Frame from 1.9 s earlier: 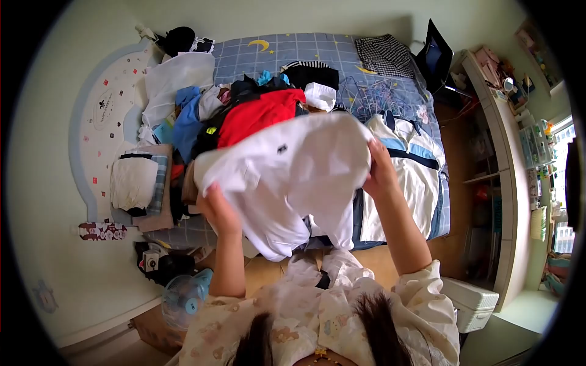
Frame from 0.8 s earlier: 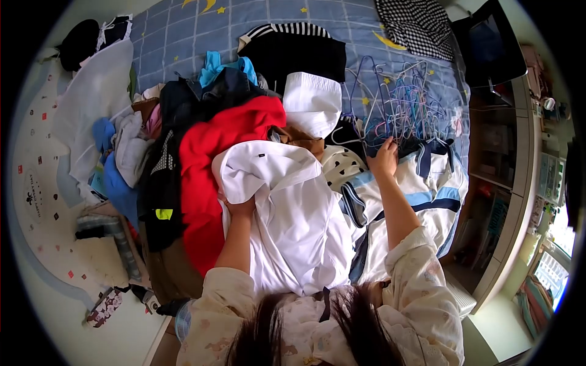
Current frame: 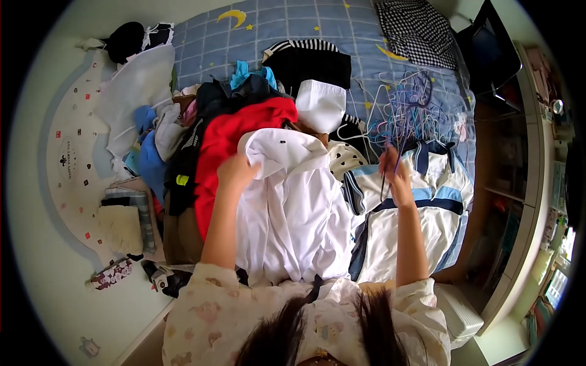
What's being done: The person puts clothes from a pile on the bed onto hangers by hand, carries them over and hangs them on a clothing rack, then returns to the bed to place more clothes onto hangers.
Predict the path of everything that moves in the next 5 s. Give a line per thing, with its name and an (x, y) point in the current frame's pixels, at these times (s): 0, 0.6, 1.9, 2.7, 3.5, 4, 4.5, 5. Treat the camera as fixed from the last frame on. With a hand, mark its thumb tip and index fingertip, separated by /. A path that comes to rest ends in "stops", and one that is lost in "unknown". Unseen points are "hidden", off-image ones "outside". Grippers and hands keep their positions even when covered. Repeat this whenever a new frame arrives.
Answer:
white collared shirt: (291, 201) (292, 268) outside outside outside outside outside outside
purple hanger: (405, 128) (323, 239) (307, 361) outside outside outside outside outside
left hand: (261, 167)/(249, 168) (283, 232)/(274, 230) outside outside outside outside outside outside
right hand: (389, 171)/(383, 147) (374, 254)/(353, 231) (369, 312)/(367, 308) outside outside outside outside outside

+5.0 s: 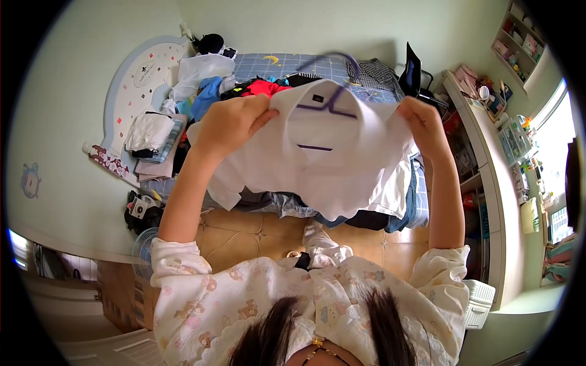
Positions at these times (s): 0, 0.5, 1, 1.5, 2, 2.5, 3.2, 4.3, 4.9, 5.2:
white collared shirt: (311, 165) (313, 167) (318, 159) (315, 167) (316, 169) (350, 206) (372, 167) (383, 168) stops
purple hanger: (328, 110) (313, 76) (356, 66) (345, 71) (336, 78) (423, 170) (391, 105) hidden hidden hidden
left hand: (275, 111)/(260, 110) (258, 83)/(252, 93) (232, 83)/(232, 84) (253, 81)/(253, 78) (255, 91)/(238, 99) (314, 165)/(314, 159) (357, 106)/(363, 95) (246, 132)/(244, 116) (254, 158)/(257, 159) (246, 129)/(257, 135)
right hand: (400, 109)/(401, 113) (383, 101)/(378, 81) (407, 97)/(406, 89) (401, 108)/(399, 102) (418, 93)/(416, 76) (456, 197)/(457, 190) (409, 112)/(415, 102) (302, 128)/(303, 125) (273, 111)/(270, 118) (269, 111)/(265, 109)

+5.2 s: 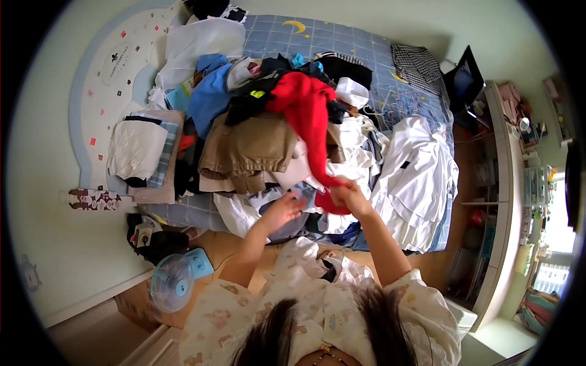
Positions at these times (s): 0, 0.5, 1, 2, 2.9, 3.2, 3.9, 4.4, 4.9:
red sweater: (309, 114) (337, 190) (347, 266) (355, 246) (314, 201) (305, 182) (307, 176) (302, 180) (307, 180)
white hanger: hidden hidden hidden hidden hidden hidden (378, 109) (374, 96) (343, 112)
left hand: (287, 192)/(300, 194) (362, 254)/(367, 243) (360, 318)/(369, 302) (319, 339)/(308, 325) (157, 302)/(161, 287) (207, 212)/(204, 204) (284, 118)/(280, 111) (277, 126)/(271, 130) (282, 124)/(279, 125)
right hand: (333, 189)/(326, 184) (373, 279)/(383, 260) (400, 274)/(396, 272) outside (458, 318)/(454, 312) (446, 221)/(440, 215) (369, 126)/(372, 124) (384, 108)/(383, 107) (366, 107)/(363, 102)

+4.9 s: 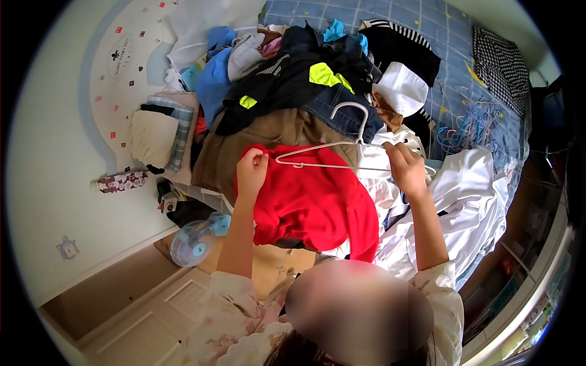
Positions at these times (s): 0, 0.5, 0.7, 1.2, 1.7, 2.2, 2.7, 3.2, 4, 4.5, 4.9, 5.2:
red sweater: (311, 201) (302, 215) (298, 214) (291, 223) (286, 261) (226, 331) outside outside outside outside outside outside
white hanger: (353, 151) (355, 154) (350, 161) (303, 171) (293, 208) (233, 317) outside outside outside outside outside outside
left hand: (266, 155)/(263, 154) (266, 186)/(261, 186) (263, 186)/(258, 185) (275, 190)/(271, 191) (234, 232)/(224, 231) (189, 322)/(184, 319) outside outside outside outside outside outside
right hand: (392, 153)/(386, 146) (396, 162)/(384, 151) (388, 165)/(378, 154) (332, 178)/(324, 172) (352, 207)/(351, 201) (271, 326)/(255, 319) outside outside outside outside outside outside

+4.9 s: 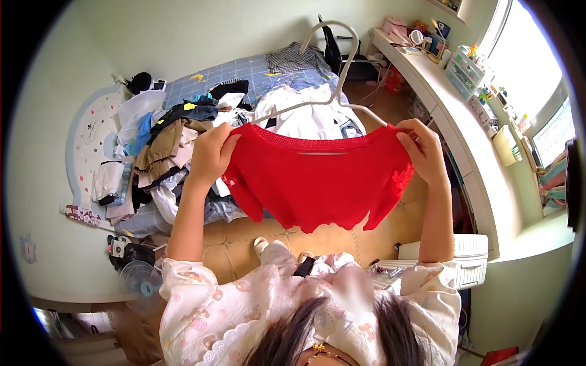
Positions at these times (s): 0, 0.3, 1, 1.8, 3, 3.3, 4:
white collared shirt: (302, 114) (302, 114) (302, 114) (302, 114) (293, 111) (290, 124) (271, 107)
red sweater: (316, 183) (311, 181) (302, 105) (301, 97) (297, 92) (302, 96) (300, 91)
white hanger: (334, 103) (332, 136) (312, 82) (299, 74) (298, 92) (295, 92) (286, 92)
white polo shirt with blue stripes: (247, 122) (247, 122) (247, 122) (247, 122) (247, 122) (295, 141) (293, 108)
light blue hanger: hidden hidden hidden hidden (292, 75) (295, 97) (289, 72)
left hand: (240, 134)/(231, 137) (252, 159)/(244, 159) (267, 96)/(264, 94) (275, 80)/(272, 79) (307, 91)/(307, 89) (305, 95)/(307, 96) (295, 84)/(294, 86)
right hand: (399, 137)/(399, 130) (386, 160)/(387, 153) (349, 92)/(349, 90) (319, 81)/(320, 81) (315, 80)/(311, 80) (313, 100)/(314, 98) (311, 76)/(316, 77)

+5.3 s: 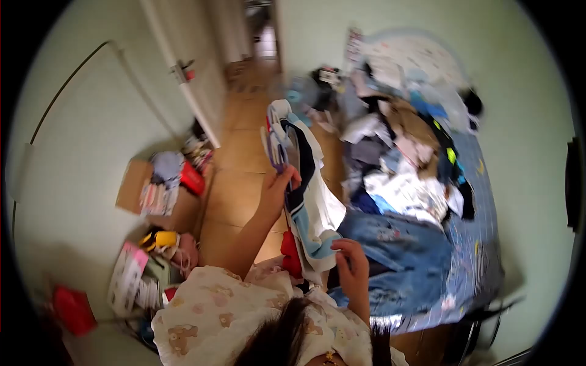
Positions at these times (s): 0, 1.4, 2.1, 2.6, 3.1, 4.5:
white collared shirt: (286, 183) (127, 133) (141, 92) (128, 97) (132, 90) (132, 92)
purple hanger: (279, 160) (136, 128) (128, 102) (120, 104) stops
red sweater: (289, 252) (145, 141) (134, 106) (120, 112) (126, 105) (127, 107)
white hanger: (269, 151) (129, 129) (117, 106) stops
white polo shirt with blue stripes: (311, 197) (174, 134) (156, 107) (134, 80) (139, 84) (133, 88)
light blue hanger: (293, 151) (140, 129) (134, 79) (110, 48) (117, 51) (111, 56)
left hand: (290, 167)/(297, 179) (139, 124)/(144, 123) (124, 100)/(128, 99) stops
right hand: (339, 254)/(337, 246) (171, 115)/(173, 113) (158, 68)/(159, 69) (130, 45)/(131, 46) (138, 45)/(138, 46) (133, 51)/(133, 49)

